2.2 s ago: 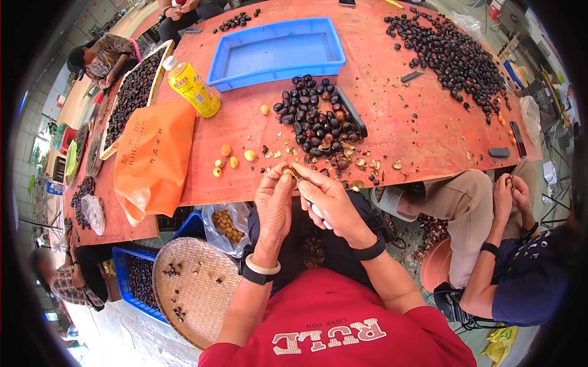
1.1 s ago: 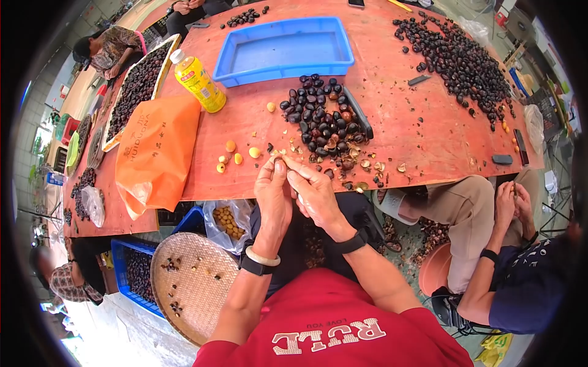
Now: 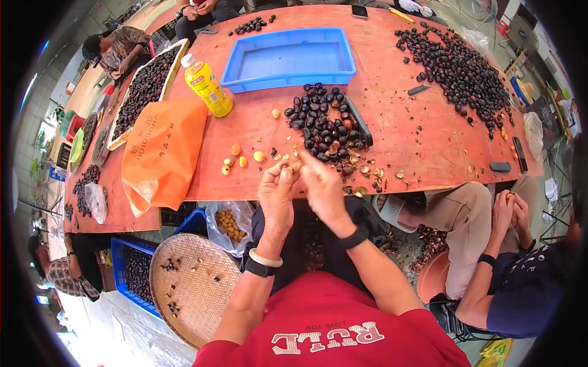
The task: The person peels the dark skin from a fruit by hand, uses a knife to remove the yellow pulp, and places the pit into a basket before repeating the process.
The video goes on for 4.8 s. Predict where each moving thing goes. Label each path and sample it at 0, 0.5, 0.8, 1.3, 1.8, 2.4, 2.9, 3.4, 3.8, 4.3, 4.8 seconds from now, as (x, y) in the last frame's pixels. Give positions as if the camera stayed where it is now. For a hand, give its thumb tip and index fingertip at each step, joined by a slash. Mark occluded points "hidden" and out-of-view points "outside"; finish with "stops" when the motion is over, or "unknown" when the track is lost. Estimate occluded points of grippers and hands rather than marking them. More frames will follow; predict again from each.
small yellow fruit kernel: (288, 166) (288, 171) (291, 174) (299, 176) (291, 170) (295, 170) (298, 171) (298, 171) (306, 173) (301, 177) (293, 176)
small white-handled knife: (307, 199) (308, 200) (311, 201) (319, 200) (309, 204) (313, 197) (318, 197) (318, 207) (324, 206) (326, 206) (316, 211)
left hand: (283, 169)/(285, 161) (282, 177)/(290, 164) (289, 180)/(294, 166) (298, 182)/(297, 169) (291, 175)/(292, 166) (289, 171)/(293, 161) (294, 172)/(295, 163) (297, 175)/(298, 167) (301, 177)/(305, 168) (303, 181)/(298, 172) (292, 179)/(289, 173)
right hand: (307, 163)/(303, 149) (306, 187)/(296, 171) (306, 188)/(297, 172) (312, 185)/(301, 172) (302, 179)/(294, 167) (311, 176)/(298, 164) (319, 175)/(305, 166) (313, 182)/(303, 168) (317, 182)/(307, 168) (317, 184)/(305, 174) (310, 191)/(300, 173)

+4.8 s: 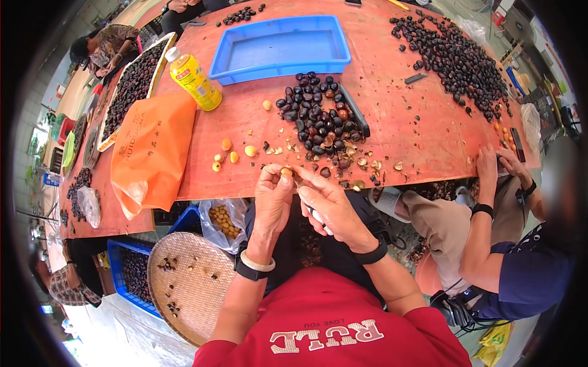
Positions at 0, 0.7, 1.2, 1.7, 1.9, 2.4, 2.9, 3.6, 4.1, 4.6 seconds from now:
small yellow fruit kernel: (287, 172) (285, 171) (289, 169) (290, 168) (294, 167) (292, 163) (293, 165) (295, 165) (293, 163) (295, 159)
small white-handled knife: (312, 209) (302, 207) (312, 199) (317, 193) (318, 191) (321, 191) (321, 194) (320, 195) (317, 194) hidden
left hand: (285, 176)/(282, 169) (282, 176)/(279, 167) (291, 173)/(287, 163) (292, 173)/(290, 161) (293, 171)/(293, 160) (291, 166)/(293, 159) (296, 173)/(293, 163) (296, 172)/(295, 162) (295, 169)/(292, 162) (293, 167)/(296, 160)
right hand: (305, 188)/(294, 169) (298, 190)/(291, 169) (304, 180)/(295, 164) (308, 177)/(296, 162) (312, 172)/(300, 160) (311, 170)/(297, 159) (312, 174)/(296, 162) (313, 174)/(297, 164) (309, 173)/(296, 161) (308, 172)/(302, 150)

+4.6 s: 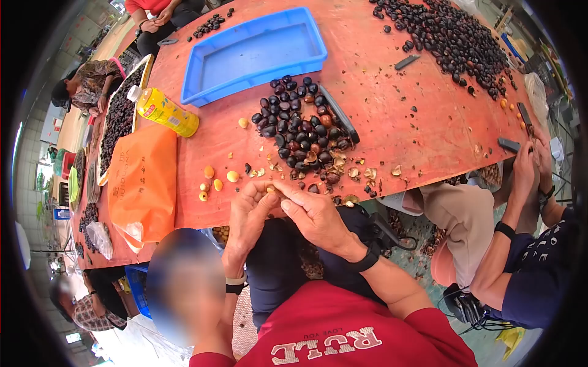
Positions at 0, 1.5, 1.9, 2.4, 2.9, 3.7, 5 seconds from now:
small yellow fruit kernel: (271, 189) (270, 193) (274, 188) (229, 156) (239, 131) stops
small white-handled knife: hidden hidden hidden hidden (284, 226) (303, 204) (296, 211)
dark-skinned round fruit: hidden hidden hidden hidden (284, 153) (259, 168) (272, 181)
left hand: (274, 194)/(277, 184) (272, 196)/(269, 185) (276, 191)/(274, 181) (225, 165)/(225, 155) (279, 165)/(283, 146) (248, 173)/(263, 167) (265, 190)/(274, 172)
right hand: (286, 201)/(278, 176) (285, 207)/(277, 186) (289, 198)/(283, 178) (284, 210)/(272, 190) (281, 234)/(263, 217) (300, 185)/(287, 167) (289, 199)/(280, 174)

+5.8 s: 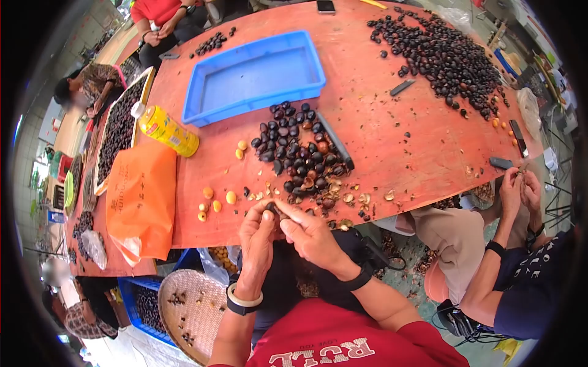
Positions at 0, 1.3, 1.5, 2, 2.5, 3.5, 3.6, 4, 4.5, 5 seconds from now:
small white-handled knife: (288, 225) (296, 237) (298, 240) (295, 250) (299, 250) (297, 248) (295, 246) (298, 248) (292, 245) (289, 240)
left hand: (267, 212)/(271, 201) (267, 213)/(275, 203) (263, 214)/(271, 203) (264, 215)/(261, 203) (273, 221)/(272, 201) (272, 222)/(272, 205) (271, 222)/(271, 203) (275, 224)/(272, 208) (277, 225)/(275, 210) (273, 220)/(269, 207)
right hand: (286, 223)/(279, 201) (289, 216)/(278, 199) (294, 221)/(275, 207) (288, 228)/(277, 211) (291, 228)/(281, 207) (295, 232)/(285, 209) (291, 235)/(282, 210) (290, 233)/(283, 212) (290, 234)/(283, 211) (284, 228)/(277, 209)

